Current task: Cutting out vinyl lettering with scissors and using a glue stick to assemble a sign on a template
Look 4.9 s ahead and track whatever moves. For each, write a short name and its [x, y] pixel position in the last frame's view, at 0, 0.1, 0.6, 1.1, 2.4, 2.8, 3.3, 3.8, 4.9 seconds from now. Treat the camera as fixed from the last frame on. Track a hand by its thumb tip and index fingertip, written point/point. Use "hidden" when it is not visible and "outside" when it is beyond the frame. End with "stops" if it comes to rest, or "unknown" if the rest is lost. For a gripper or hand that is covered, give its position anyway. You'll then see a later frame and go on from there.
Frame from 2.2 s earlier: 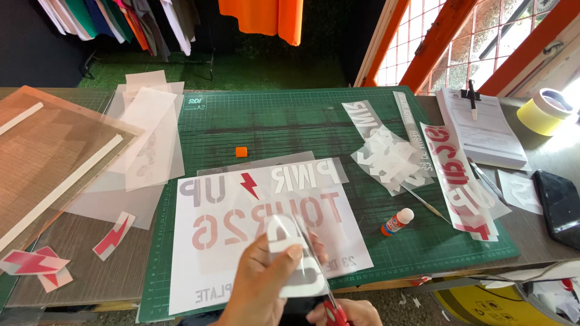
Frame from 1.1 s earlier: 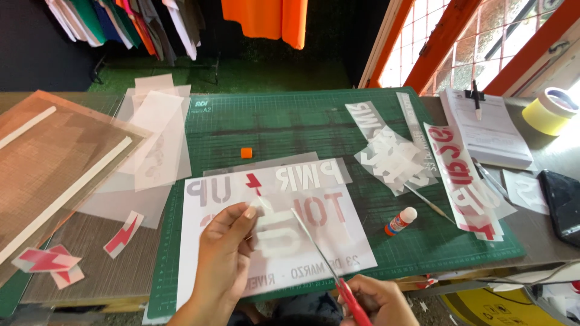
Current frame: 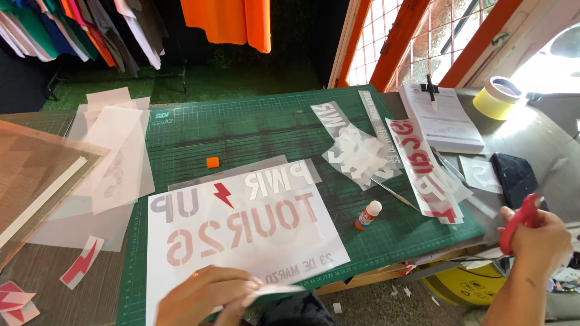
red-handled scissors: [528, 205] [525, 200] [389, 199] stops
white UP vinyl cutout: [270, 292] [234, 289] [185, 260] [207, 230] [177, 199] [177, 198] [177, 198] [177, 199] hidden
left hand: [246, 294]/[258, 290] [219, 290]/[232, 283] [169, 289]/[168, 271] [160, 244]/[194, 228] [182, 241]/[169, 216] [184, 242]/[167, 214] [183, 241]/[166, 214] [183, 241]/[166, 214] [208, 169]/[186, 144]
right hand: [503, 206]/[530, 215] [499, 207]/[540, 211] [408, 224]/[399, 202] [345, 197]/[343, 169] [187, 174]/[187, 181] [184, 195]/[184, 182] [187, 203]/[186, 189] [187, 202]/[187, 189] [224, 128]/[208, 153]

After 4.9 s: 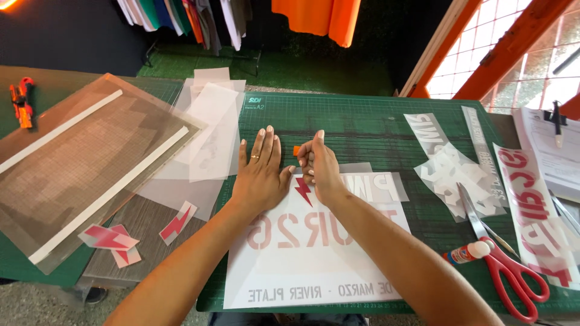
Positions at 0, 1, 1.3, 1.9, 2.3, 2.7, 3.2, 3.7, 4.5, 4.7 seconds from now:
glue stick: [467, 253] [457, 255] [451, 249] [422, 240] [399, 215] [382, 203] [332, 204] [278, 205] [251, 224] [250, 237]
left hand: [293, 167]/[276, 138] outside/[366, 280] [362, 322]/[377, 274] [370, 296]/[380, 273] [373, 297]/[381, 272] [373, 294]/[381, 271] [373, 294]/[379, 271] [368, 297]/[380, 271] [367, 303]/[380, 281] [363, 302]/[378, 278]
right hand: [321, 130]/[299, 152] [449, 266]/[464, 251] [445, 263]/[454, 249] [418, 247]/[433, 214] [394, 225]/[395, 207] [381, 211]/[378, 193] [332, 209]/[326, 196] [283, 214]/[274, 202] [264, 232]/[246, 221] [253, 245]/[246, 231]

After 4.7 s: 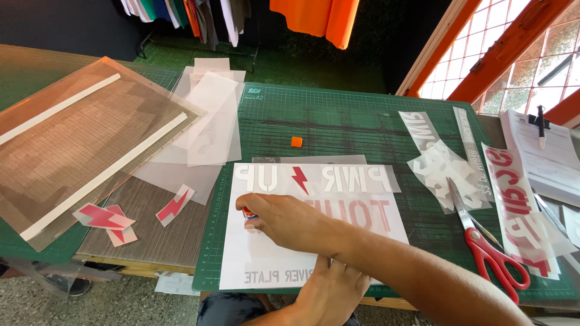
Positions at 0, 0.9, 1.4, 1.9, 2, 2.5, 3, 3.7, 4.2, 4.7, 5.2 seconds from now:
glue stick: [249, 215] [309, 218] [345, 216] [375, 218] [380, 217] [352, 193] [336, 192] [281, 200] [260, 199] [373, 126] [367, 124]
left hand: [355, 284]/[370, 261] [358, 282]/[372, 253] [362, 279]/[372, 253] [361, 281]/[372, 254] [359, 281]/[371, 255] [361, 278]/[371, 253] [361, 278]/[371, 254] [360, 277]/[372, 256] [356, 284]/[372, 261] [365, 276]/[373, 255] [367, 277]/[376, 258]
right hand: [252, 223]/[245, 209] [311, 222]/[302, 218] [342, 222]/[335, 219] [375, 222]/[365, 216] [379, 221]/[369, 215] [348, 199]/[343, 195] [333, 199]/[329, 193] [286, 206]/[280, 200] [274, 206]/[259, 196] [363, 137]/[379, 124] [358, 133]/[367, 125]

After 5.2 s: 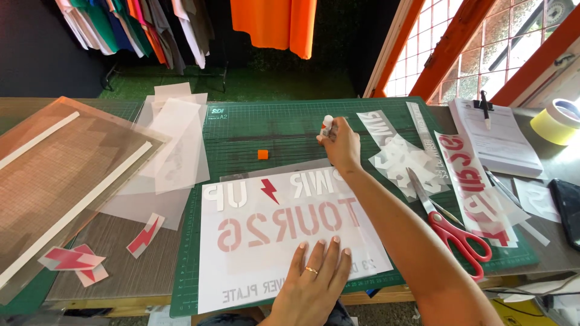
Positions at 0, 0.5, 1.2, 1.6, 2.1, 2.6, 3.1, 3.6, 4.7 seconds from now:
red TOUR26 vinyl strip: [471, 186] [471, 186] [476, 154] [487, 150] [392, 161] [296, 301] [287, 226] [288, 224] [292, 222]
red TOUR26 vinyl strip: hidden hidden hidden [441, 156] [456, 163] stops
left hand: [340, 273]/[346, 254] [342, 284]/[352, 256] [342, 291]/[352, 253] [342, 291]/[352, 255] [311, 274]/[265, 233] [221, 312]/[210, 302] [213, 242]/[202, 220] [237, 264]/[223, 241] [235, 268]/[233, 248]
right hand: [319, 138]/[326, 130] [449, 159]/[470, 155] [486, 136]/[491, 133] [498, 118]/[499, 117] [417, 153]/[400, 158] [379, 276]/[376, 271] [344, 210]/[350, 207] [347, 210]/[353, 204] [342, 214]/[358, 191]

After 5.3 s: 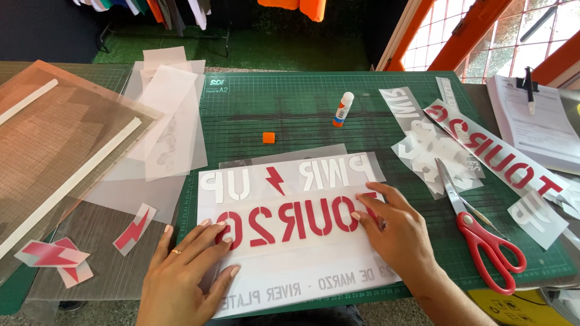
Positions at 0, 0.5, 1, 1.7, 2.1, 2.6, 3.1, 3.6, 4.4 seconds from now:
red-handled scissors: [464, 218] [464, 218] [464, 218] [464, 218] [469, 223] [463, 224] [470, 210] outside [385, 312]
red TOUR26 vinyl strip: [299, 220] [300, 220] [286, 263] [264, 230] [299, 256] [280, 167] [279, 158] [300, 161] [324, 187]
left hand: [233, 268]/[229, 248] [234, 269]/[230, 249] [231, 270]/[227, 248] [314, 301]/[306, 279] [294, 288]/[290, 274] [278, 238]/[267, 193] [284, 256]/[266, 209] [300, 265]/[291, 213] [323, 304]/[311, 249]
right hand: [357, 216]/[361, 196] [363, 219]/[378, 181] outside [351, 289]/[376, 303] [491, 257]/[486, 236] [488, 259]/[491, 235] [488, 254]/[474, 226] outside [379, 303]/outside

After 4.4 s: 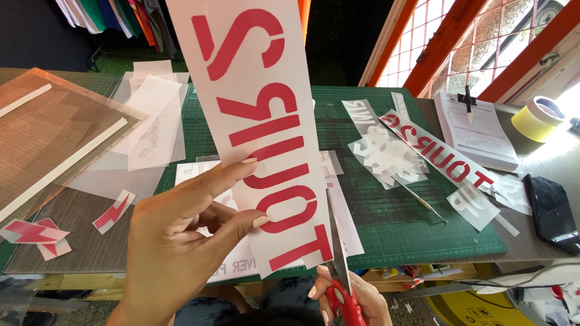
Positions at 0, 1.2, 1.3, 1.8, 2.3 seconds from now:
red TOUR26 vinyl strip: [261, 127] [256, 134] [256, 134] [255, 136] [277, 155]
left hand: [262, 215]/[251, 169] [258, 226]/[243, 176] [258, 226]/[243, 176] [257, 227]/[243, 176] [268, 245]/[263, 198]
right hand: [334, 270]/[312, 293] [330, 305]/[317, 279] [326, 306]/[316, 279] [325, 302]/[314, 289] [345, 280]/[315, 303]

